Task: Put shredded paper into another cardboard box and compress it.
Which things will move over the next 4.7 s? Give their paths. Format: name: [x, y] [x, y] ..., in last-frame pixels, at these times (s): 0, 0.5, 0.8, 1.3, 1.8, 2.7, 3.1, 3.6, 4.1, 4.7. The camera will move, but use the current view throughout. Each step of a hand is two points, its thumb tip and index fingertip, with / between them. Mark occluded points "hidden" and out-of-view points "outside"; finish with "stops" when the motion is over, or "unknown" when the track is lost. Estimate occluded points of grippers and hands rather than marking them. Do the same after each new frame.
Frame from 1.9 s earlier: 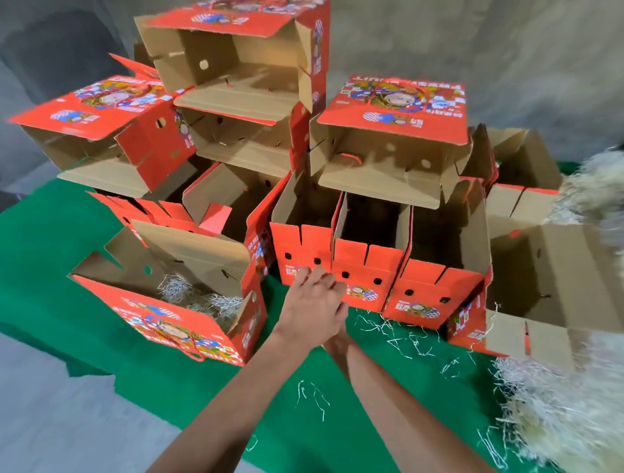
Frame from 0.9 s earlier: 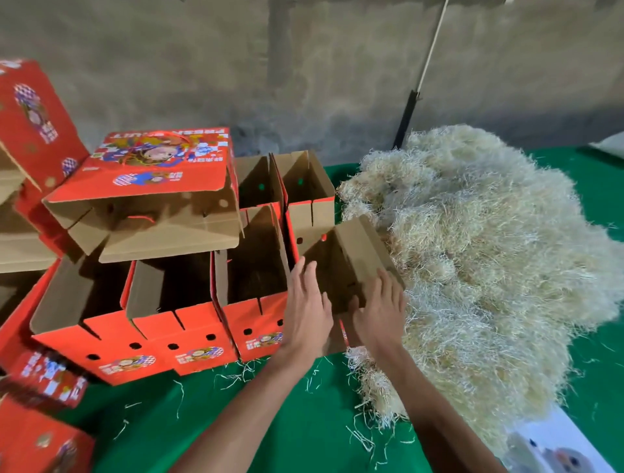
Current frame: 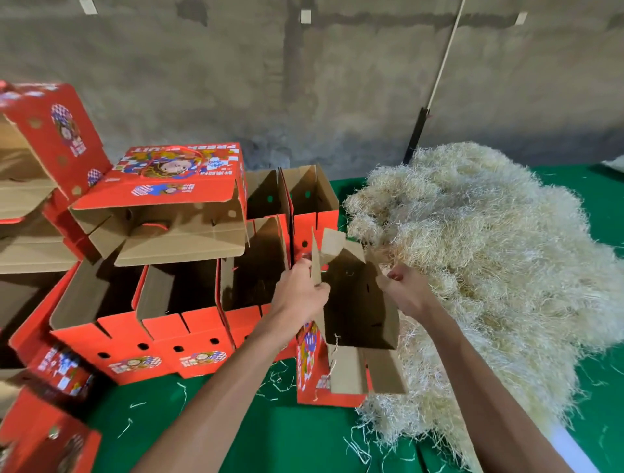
red cardboard gift box with spread flaps: [349, 322] [294, 409] [245, 426] [228, 423] [221, 428] stops
bunch of shredded paper: hidden hidden hidden hidden hidden [374, 283] [336, 221] [266, 296] [232, 351] [224, 378]
left hand: [321, 281]/[316, 267] [254, 338]/[266, 334] [203, 345]/[214, 335] [250, 332]/[255, 319] [303, 414]/[298, 378] [284, 362]/[290, 357] [294, 296]/[314, 311] [236, 312]/[264, 324] [178, 359]/[203, 361] [217, 331]/[219, 326]
right hand: [378, 281]/[387, 284] [349, 311]/[369, 323] [305, 325]/[334, 342] [309, 338]/[334, 359] [349, 394]/[362, 348] [363, 250]/[372, 260] [341, 157]/[361, 179] [280, 231]/[249, 238] [259, 299]/[270, 292] [243, 328]/[230, 350]

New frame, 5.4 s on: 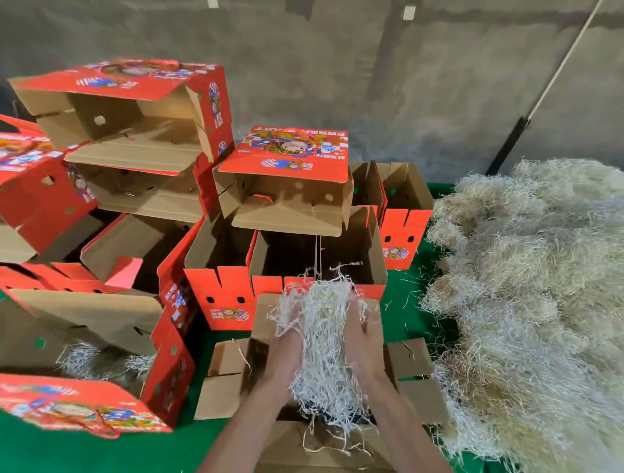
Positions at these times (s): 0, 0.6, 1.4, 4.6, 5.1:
bunch of shredded paper: [324, 346] [339, 333] [323, 331] hidden [312, 358]
left hand: [299, 317]/[301, 310] [311, 310]/[317, 310] [316, 316]/[309, 302] unknown
right hand: [351, 295]/[348, 316] [398, 291]/[380, 280] [348, 301]/[332, 301] unknown

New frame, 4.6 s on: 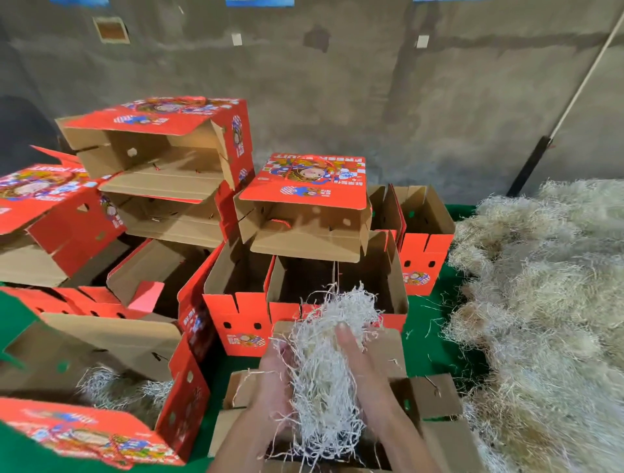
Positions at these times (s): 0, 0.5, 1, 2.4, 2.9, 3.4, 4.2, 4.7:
bunch of shredded paper: hidden [331, 394] [313, 397] [325, 370] [325, 365] [326, 382] [337, 384] [340, 402]

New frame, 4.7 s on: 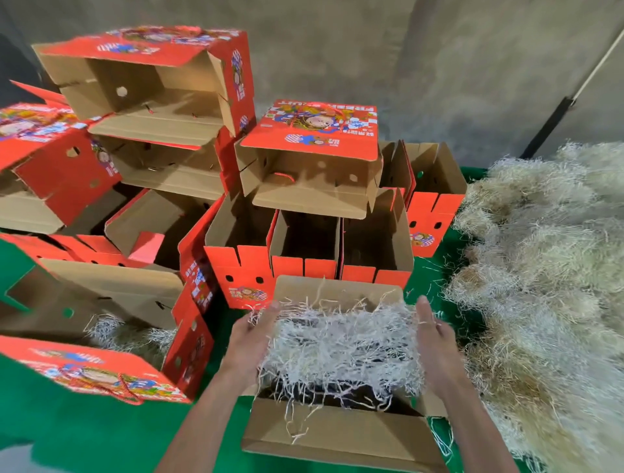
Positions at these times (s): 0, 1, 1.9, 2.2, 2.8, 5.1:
bunch of shredded paper: [341, 351] [350, 372] [340, 379] [331, 381] [330, 384] [349, 392]
left hand: [279, 300]/[276, 300] [317, 344]/[310, 342] [298, 386]/[296, 392] [308, 368]/[315, 360] [290, 389]/[295, 377] [316, 385]/[322, 378]
right hand: [423, 297]/[423, 333] [393, 336]/[398, 335] [380, 387]/[373, 382] [355, 384]/[351, 383] [352, 406]/[345, 378] [369, 391]/[372, 391]

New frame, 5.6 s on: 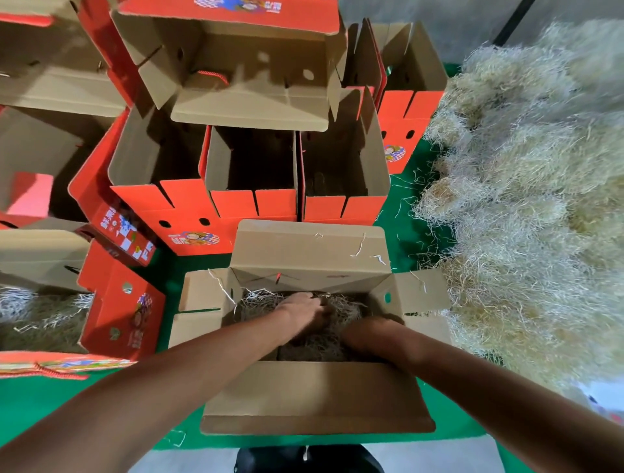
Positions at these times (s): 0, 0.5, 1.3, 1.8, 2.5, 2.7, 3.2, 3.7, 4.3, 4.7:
bunch of shredded paper: [322, 330] [317, 340] [311, 331] [308, 331] [317, 331] stops
left hand: [299, 324]/[313, 310] [300, 318]/[314, 310] [266, 338]/[281, 312] [271, 339]/[276, 331] [271, 338]/[279, 320] [282, 324]/[290, 312] [289, 326]/[292, 327] [289, 321]/[283, 316] [278, 311]/[279, 306] [280, 320]/[283, 322]
right hand: [344, 336]/[346, 331] [333, 314]/[326, 302] [343, 318]/[335, 308] [332, 319]/[329, 320] [362, 327]/[346, 299] [353, 323]/[345, 310] [320, 335]/[327, 329] [333, 326]/[336, 322] [344, 318]/[338, 307] [345, 322]/[341, 316]

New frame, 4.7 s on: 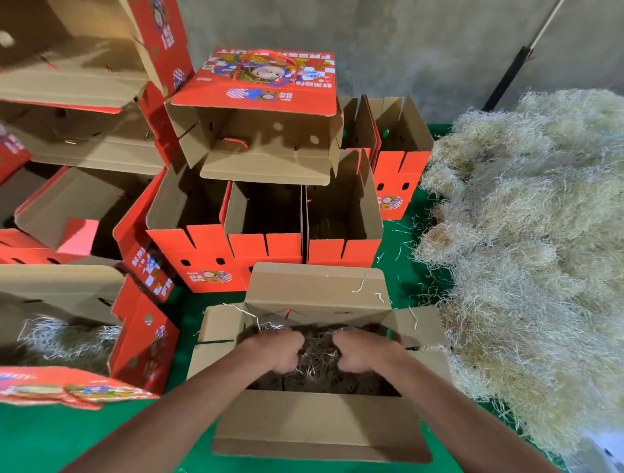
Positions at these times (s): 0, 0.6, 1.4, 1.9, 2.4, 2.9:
red cardboard gift box with spread flaps: [320, 359] [319, 357] [236, 367] [159, 345] [159, 353] [146, 360]
bunch of shredded paper: [317, 363] [169, 357] stops
red cardboard gift box with paper lining: [76, 339] [76, 339] [76, 339] outside outside outside
left hand: [285, 355]/[287, 357] [357, 321]/[379, 293] [363, 308]/[347, 325] [311, 301]/[304, 308] [311, 300]/[306, 307] [314, 309]/[313, 310]
right hand: [345, 357]/[342, 352] [394, 304]/[404, 284] [336, 342]/[330, 346] [267, 341]/[263, 335] [272, 331]/[270, 325] [279, 327]/[270, 319]

